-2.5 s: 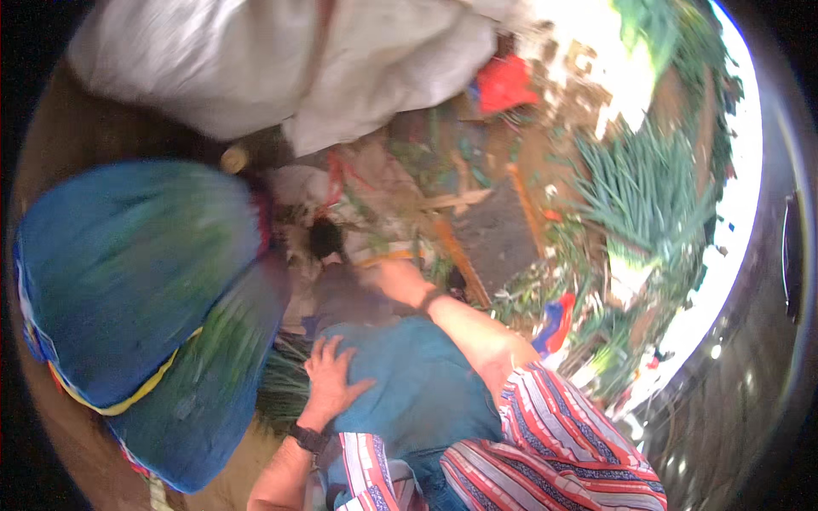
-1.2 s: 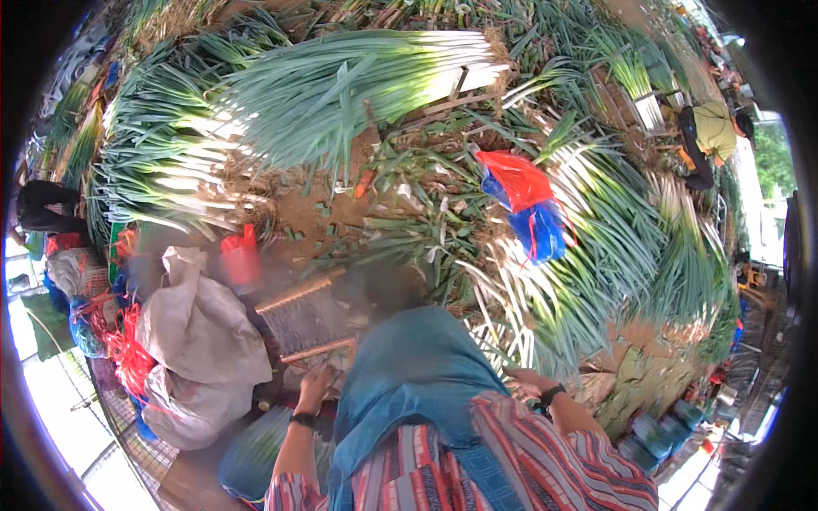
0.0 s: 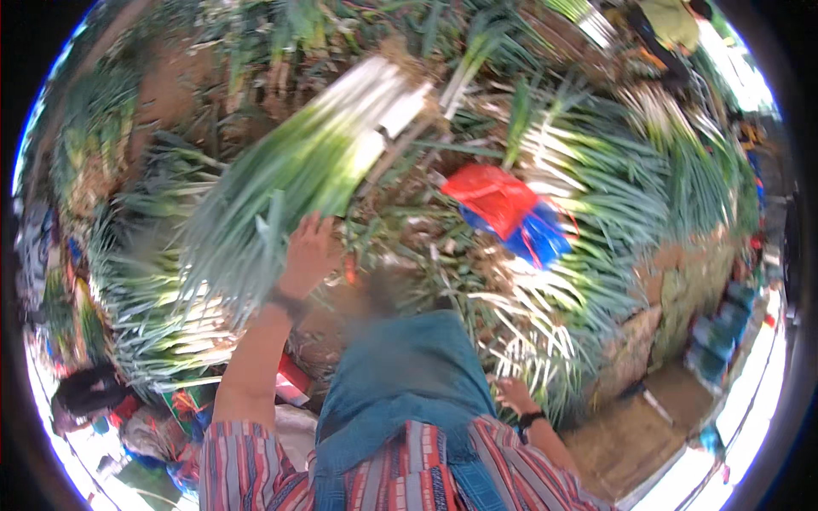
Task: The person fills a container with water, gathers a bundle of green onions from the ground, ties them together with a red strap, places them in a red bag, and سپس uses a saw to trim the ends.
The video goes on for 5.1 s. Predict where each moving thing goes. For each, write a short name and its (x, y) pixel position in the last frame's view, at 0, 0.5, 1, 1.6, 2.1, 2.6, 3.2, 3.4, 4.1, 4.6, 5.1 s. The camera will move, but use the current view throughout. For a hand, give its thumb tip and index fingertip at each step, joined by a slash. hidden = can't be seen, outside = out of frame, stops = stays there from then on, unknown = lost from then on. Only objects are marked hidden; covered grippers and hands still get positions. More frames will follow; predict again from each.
large bundle of green onions: (313, 160) (313, 160) (313, 160) (313, 160) (313, 160) (313, 160) (313, 160) (313, 160) (321, 145) (316, 157) (318, 160)
metal bundling rack: (396, 153) (396, 153) (396, 153) (396, 153) (396, 153) (396, 153) (396, 153) (396, 153) (396, 153) (396, 153) (411, 178)
long knife with orange handle: (350, 259) (350, 259) (350, 259) (352, 269) (368, 245) (446, 249) (557, 188) (554, 174) stops
left hand: (340, 254)/(326, 217) (338, 181)/(309, 140) (320, 162)/(296, 122) (310, 168)/(300, 124) (312, 170)/(298, 122) (312, 170)/(294, 127) (318, 168)/(295, 128) unknown
right hand: (497, 385)/(494, 386) (514, 335)/(515, 337) (390, 254)/(391, 255) (348, 280)/(350, 283) (366, 259)/(375, 266) (468, 271)/(477, 270) (510, 225)/(517, 224) (398, 218)/(398, 223) (385, 94)/(389, 85) (366, 76)/(365, 64) (381, 190)/(383, 192)

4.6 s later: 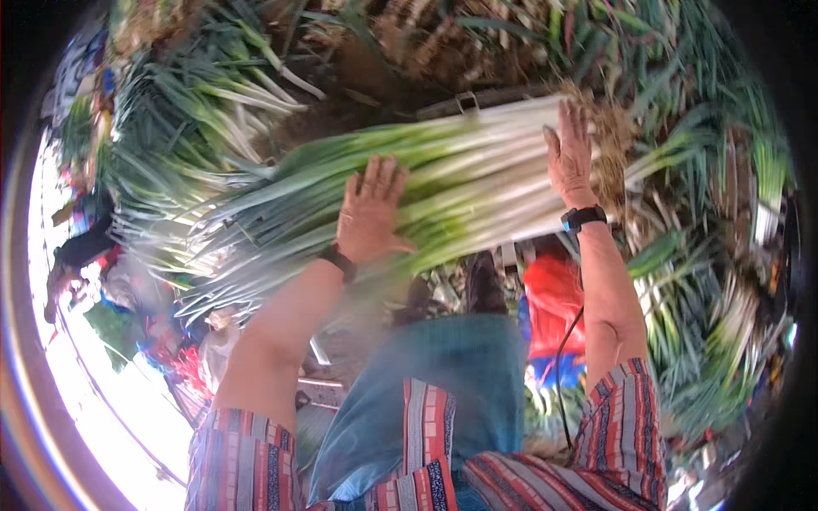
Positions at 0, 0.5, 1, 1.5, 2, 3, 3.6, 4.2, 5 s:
large bundle of green onions: (409, 192) (416, 203) (422, 213) (425, 256) (445, 262) (437, 244) (486, 251) (460, 235) (496, 231)
metal bundling rack: (507, 253) (503, 238) (523, 214) (502, 281) (578, 224) stops
right hand: (552, 133)/(562, 109) (464, 238)/(464, 237) (468, 210)/(465, 203) (472, 252)/(473, 246) (549, 304)/(548, 303) (546, 231)/(566, 203) (541, 214)/(555, 186) (581, 266)/(596, 260) (515, 336)/(513, 335)

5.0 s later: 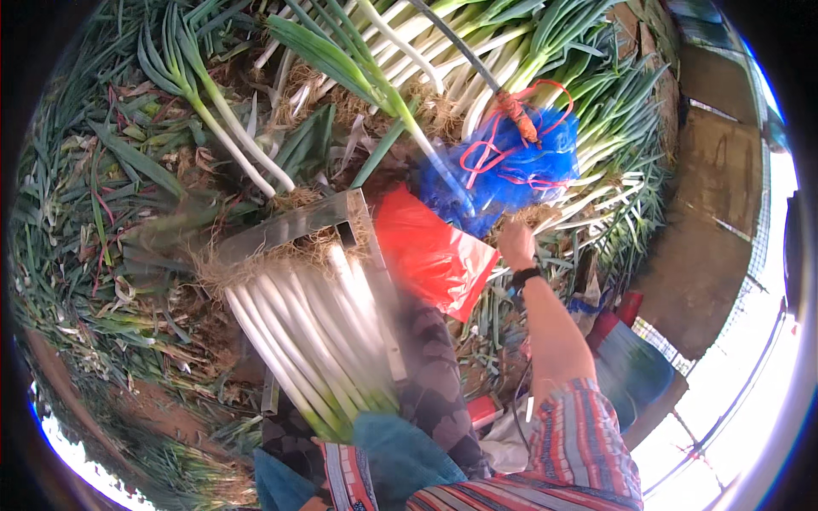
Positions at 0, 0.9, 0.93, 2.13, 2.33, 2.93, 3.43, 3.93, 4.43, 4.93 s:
red plastic strap: (511, 141) (473, 260) (477, 267) (349, 310) (311, 207) (267, 276) (244, 319) (263, 264) (294, 253) (334, 236)
left hand: (350, 481)/(320, 471) (421, 342)/(413, 309) (437, 343)/(431, 316) (236, 364)/(236, 360) (180, 280)/(182, 275) (255, 305)/(255, 302) (275, 304)/(280, 290) (257, 278)/(253, 274) (250, 266)/(255, 265) (237, 283)/(245, 286)
right hand: (502, 232)/(503, 229) (434, 359)/(426, 357) (433, 384)/(425, 381) (381, 310)/(375, 308) (361, 181)/(366, 178) (409, 233)/(407, 228) (408, 260)/(408, 259) (425, 240)/(422, 237) (444, 224)/(437, 219) (475, 219)/(465, 212)

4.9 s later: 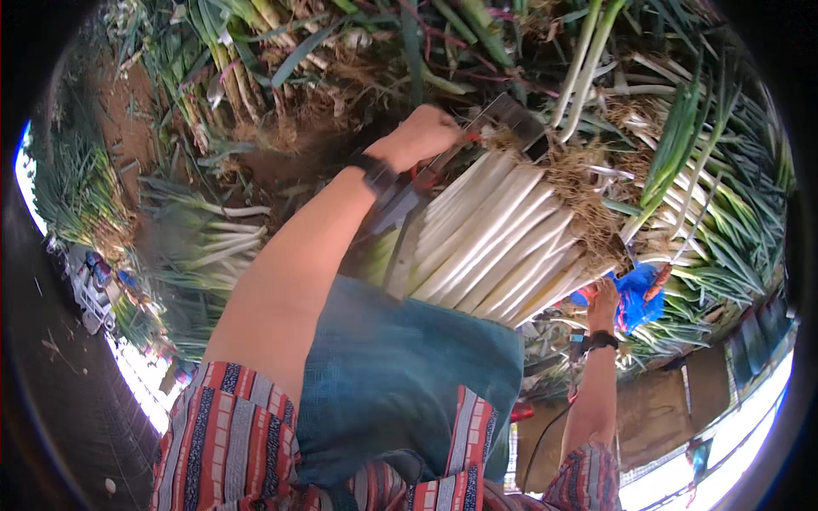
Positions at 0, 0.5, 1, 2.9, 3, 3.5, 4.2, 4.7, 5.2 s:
red plastic strap: (447, 153) (496, 225) (537, 249) (532, 206) (534, 212) (540, 221) (519, 208) (490, 171) (513, 190)
left hand: (453, 132)/(448, 140) (527, 314)/(530, 298) (529, 262)/(530, 244) (534, 208)/(544, 202) (520, 197)/(527, 195) (457, 127)/(464, 137) (449, 130)/(453, 134) (451, 122)/(454, 128) (463, 188)/(454, 185)
right hand: (581, 287)/(581, 276) (579, 317)/(581, 307) (586, 273)/(567, 277) (576, 225)/(565, 225) (582, 228)/(569, 226) (628, 229)/(607, 249) (548, 213)/(545, 218) (537, 200)/(524, 201) (540, 190)/(535, 208)

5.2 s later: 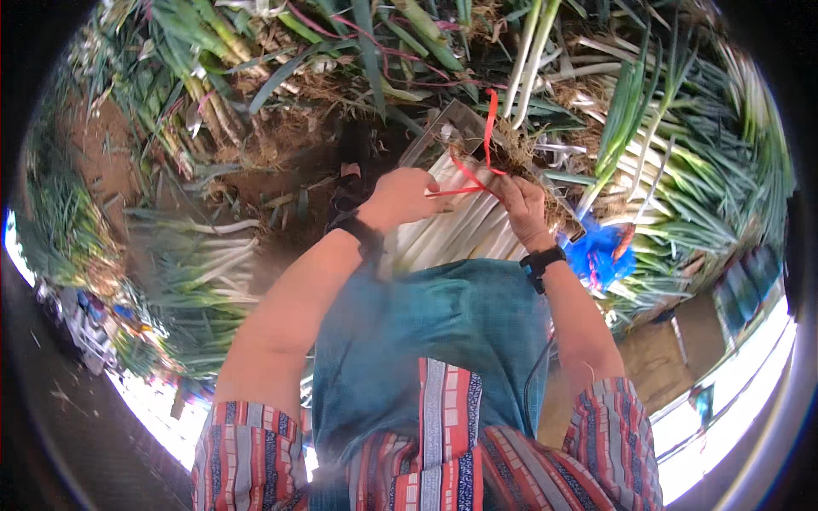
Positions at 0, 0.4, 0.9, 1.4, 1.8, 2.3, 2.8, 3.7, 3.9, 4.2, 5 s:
red plastic strap: (479, 181) (473, 168) (471, 172) (468, 169) (475, 172) (482, 188) (469, 167) (491, 183) (491, 189) (502, 191) (487, 197)
left hand: (437, 185)/(429, 183) (449, 157)/(455, 163) (433, 145)/(438, 150) (455, 160)/(461, 159) (461, 164)/(465, 162) (468, 168)/(472, 175) (436, 141)/(443, 152) (556, 231)/(550, 223) (485, 203)/(495, 178) (480, 209)/(491, 203) (490, 197)/(485, 186)
right hand: (502, 179)/(500, 194) (502, 181)/(505, 201) (507, 187)/(517, 205) (503, 187)/(514, 203) (504, 191)/(512, 203) (514, 214)/(524, 229) (510, 193)/(520, 208) (506, 183)/(495, 186) (494, 200)/(494, 216) (510, 203)/(507, 218) (471, 248)/(467, 241)

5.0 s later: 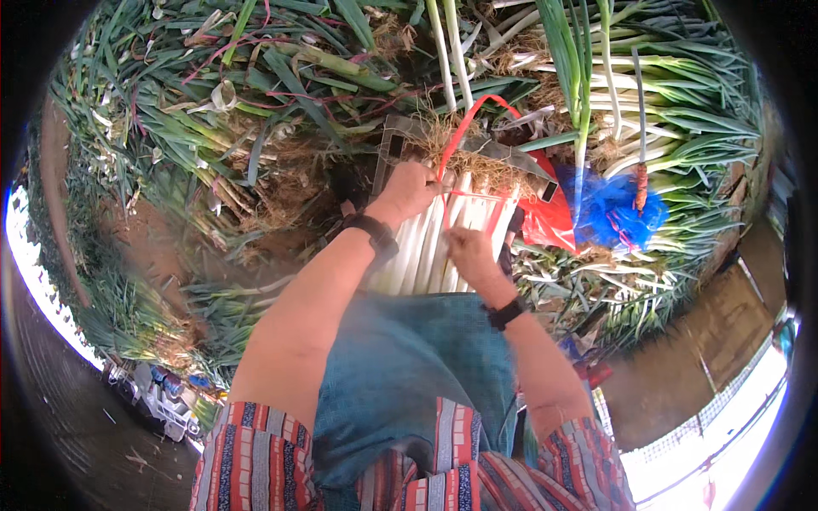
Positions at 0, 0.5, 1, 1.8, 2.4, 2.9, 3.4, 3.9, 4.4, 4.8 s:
red plastic strap: (447, 189) (417, 186) (404, 173) (467, 178) (458, 174) (457, 183) (459, 191) (444, 193) (444, 183) (436, 190)
left hand: (447, 188)/(443, 180) (457, 208)/(456, 211) (467, 205)/(470, 189) (448, 183)/(449, 179) (444, 175)/(444, 169) (450, 189)/(451, 170) (449, 190)/(446, 191) (439, 200)/(438, 194) (432, 178)/(431, 170) (396, 192)/(386, 195)
right hand: (449, 242)/(444, 238) (467, 257)/(460, 260) (429, 169)/(431, 169) (481, 197)/(480, 181) (473, 200)/(478, 196) (453, 207)/(457, 219) (469, 195)/(474, 198) (445, 191)/(440, 182) (455, 180)/(448, 168) (482, 207)/(488, 208)

